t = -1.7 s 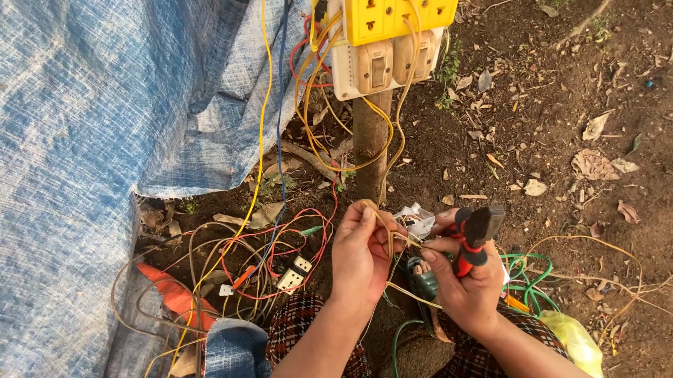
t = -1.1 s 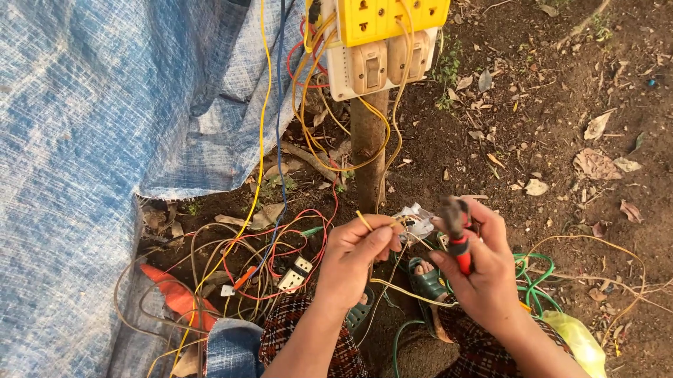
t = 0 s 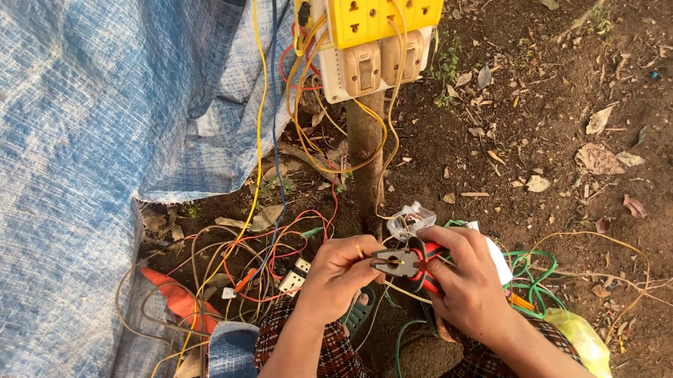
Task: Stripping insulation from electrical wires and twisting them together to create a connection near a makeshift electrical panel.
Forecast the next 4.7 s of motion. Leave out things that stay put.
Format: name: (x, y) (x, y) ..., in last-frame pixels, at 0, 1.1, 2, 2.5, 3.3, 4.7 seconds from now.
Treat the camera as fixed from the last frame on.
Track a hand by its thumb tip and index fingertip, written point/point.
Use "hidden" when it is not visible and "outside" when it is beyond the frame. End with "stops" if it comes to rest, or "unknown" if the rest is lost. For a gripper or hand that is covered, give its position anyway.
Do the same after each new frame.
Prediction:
thin yellow wire: (372, 267) (362, 272) (364, 270) (365, 267) (371, 275) (364, 278)
left hand: (381, 266)/(389, 267) (381, 269)/(384, 269) (383, 271)/(388, 266) (383, 263)/(384, 262) (387, 270)/(394, 268) (381, 281)/(387, 281)
right hand: (417, 273)/(417, 257) (422, 267)/(408, 242) (420, 265)/(430, 264) (417, 270)/(416, 253) (420, 274)/(426, 271) (413, 278)/(422, 275)

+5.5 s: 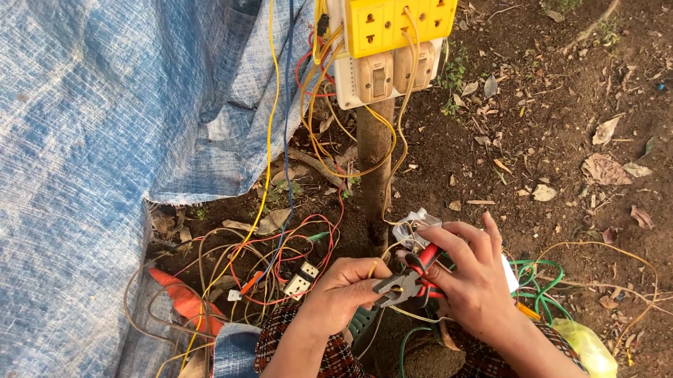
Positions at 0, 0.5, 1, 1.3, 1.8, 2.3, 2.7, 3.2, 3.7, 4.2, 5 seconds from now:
red and black pliers: (417, 280) (416, 281) (410, 281) (408, 285) (402, 286) (460, 223) (442, 240) (420, 244) (420, 253) (417, 257) (420, 275)
thin yellow wire: (373, 281) (372, 282) (371, 286) (370, 287) (368, 284) (368, 270) (374, 261) (378, 264) (375, 264) (374, 264) (378, 281)
left hand: (386, 285)/(390, 295) (383, 281)/(389, 289) (406, 302)/(389, 293) (410, 302)/(386, 293) (408, 288)/(367, 300) (390, 260)/(366, 271) (383, 252)/(390, 245) (386, 259)/(398, 252) (378, 260)/(393, 262) (380, 260)/(391, 266) (386, 288)/(386, 293)
right hand: (419, 278)/(407, 254) (413, 280)/(418, 274) (412, 298)/(393, 278) (404, 304)/(387, 285) (392, 318)/(384, 308) (432, 259)/(423, 214) (431, 261)/(431, 256) (423, 276)/(415, 256) (422, 281)/(412, 258) (423, 285)/(402, 253) (423, 288)/(411, 269)

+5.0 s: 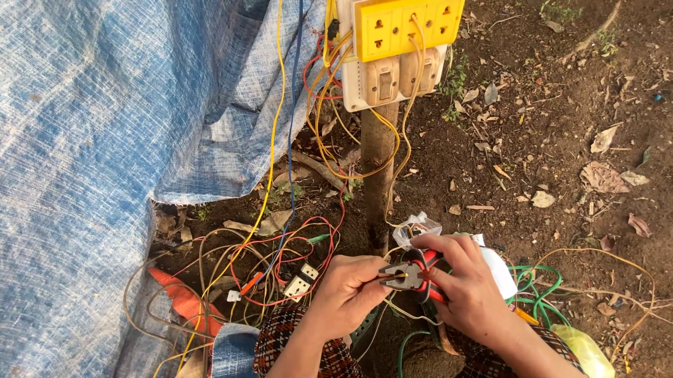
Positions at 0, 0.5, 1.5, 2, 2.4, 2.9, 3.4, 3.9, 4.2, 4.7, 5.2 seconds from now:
red and black pliers: (422, 276) (418, 273) (419, 285) (416, 278) (441, 247) (433, 240) (423, 254) (418, 261) (414, 265) (414, 276) (416, 271)
thin yellow wire: (381, 281) (377, 277) (380, 286) (375, 282) (371, 272) (367, 264) (370, 263) (363, 259) (369, 270) stops
left hand: (388, 289)/(389, 293) (392, 279)/(393, 269) (386, 290)/(391, 290) (383, 285)/(391, 285) (379, 264)/(392, 262) (377, 253)/(385, 249) (380, 257)/(382, 252) (367, 253)/(369, 247) (383, 265)/(386, 265) (385, 277)/(387, 271) (387, 270)/(390, 265)
right hand: (425, 289)/(413, 270) (416, 283)/(419, 273) (415, 284)/(429, 279) (416, 276)/(428, 272) (436, 267)/(431, 248) (435, 264)/(439, 258) (422, 284)/(409, 263) (414, 285)/(409, 260) (424, 289)/(411, 259) (422, 279)/(422, 271) (421, 280)/(428, 278)

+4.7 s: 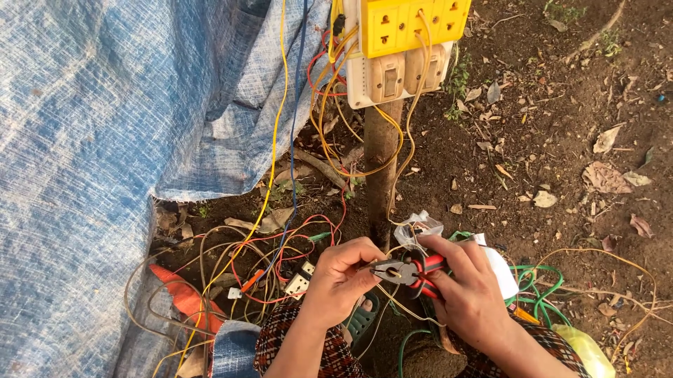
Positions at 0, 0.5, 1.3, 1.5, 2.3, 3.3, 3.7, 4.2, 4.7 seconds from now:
red and black pliers: (414, 274) (417, 270) (417, 275) (417, 264) (417, 249) (426, 247) (431, 246) (452, 229) (427, 252)
thin yellow wire: (372, 274) (372, 270) (372, 275) (370, 270) (368, 258) (363, 252) (364, 250) (360, 250) (367, 258)
left hand: (386, 274)/(388, 269) (388, 268)/(391, 263) (390, 272)/(391, 273) (389, 264)/(387, 268) (385, 249)/(388, 246) (375, 241)/(380, 238) (369, 239)/(371, 233) (375, 239)/(378, 234) (382, 249)/(386, 250)
right hand: (422, 277)/(423, 270) (422, 278)/(428, 277) (420, 276)/(437, 282) (423, 278)/(425, 270) (419, 265)/(414, 241) (442, 245)/(430, 215) (447, 241)/(437, 214) (474, 241)/(456, 203) (447, 258)/(428, 222)

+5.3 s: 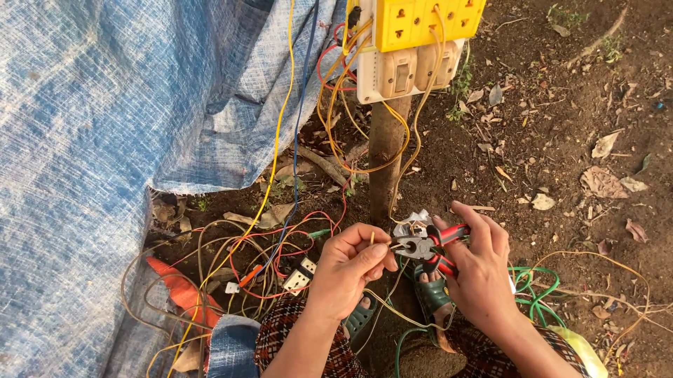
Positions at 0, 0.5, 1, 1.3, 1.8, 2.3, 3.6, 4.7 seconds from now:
red and black pliers: (433, 248) (428, 268) (428, 277) (428, 279) (424, 263) (422, 273) (429, 269) (433, 248)
thin yellow wire: (371, 257) (382, 272) (386, 280) (386, 279) (379, 267) (380, 277) (382, 274) (375, 264)
left hand: (384, 248)/(387, 242) (399, 269)/(401, 269) (398, 280)/(400, 281) (397, 279)/(398, 282) (395, 265)/(398, 259) (394, 273)/(396, 276) (401, 276)/(400, 271) (392, 258)/(384, 257)
right hand: (453, 264)/(436, 222) (438, 261)/(432, 229) (431, 266)/(428, 243) (434, 270)/(444, 270) (430, 265)/(440, 268) (432, 269)/(424, 244) (432, 266)/(427, 254) (439, 254)/(446, 254)

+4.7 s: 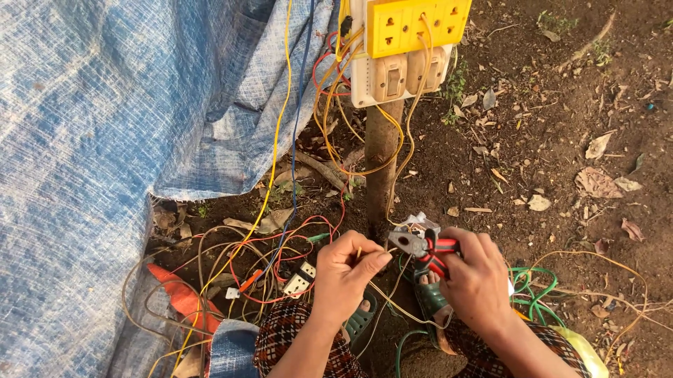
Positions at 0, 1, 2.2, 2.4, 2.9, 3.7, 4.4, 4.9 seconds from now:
red and black pliers: (430, 249) (433, 249) (421, 272) (418, 276) (417, 277) (422, 276) (423, 275) (423, 271)
thin yellow wire: (372, 265) (371, 255) (380, 273) stops
left hand: (389, 259)/(382, 258) (384, 251)/(385, 241) (391, 274)/(388, 266) (392, 280)/(388, 276) (387, 275)/(385, 270) (389, 278)/(392, 278) (391, 277)/(392, 276) (391, 277)/(394, 271)
right hand: (437, 254)/(443, 254) (443, 264)/(435, 256) (436, 284)/(418, 235) (434, 286)/(415, 238) (428, 282)/(425, 272) (427, 261)/(421, 235) (429, 268)/(426, 251) (425, 262)/(422, 233)

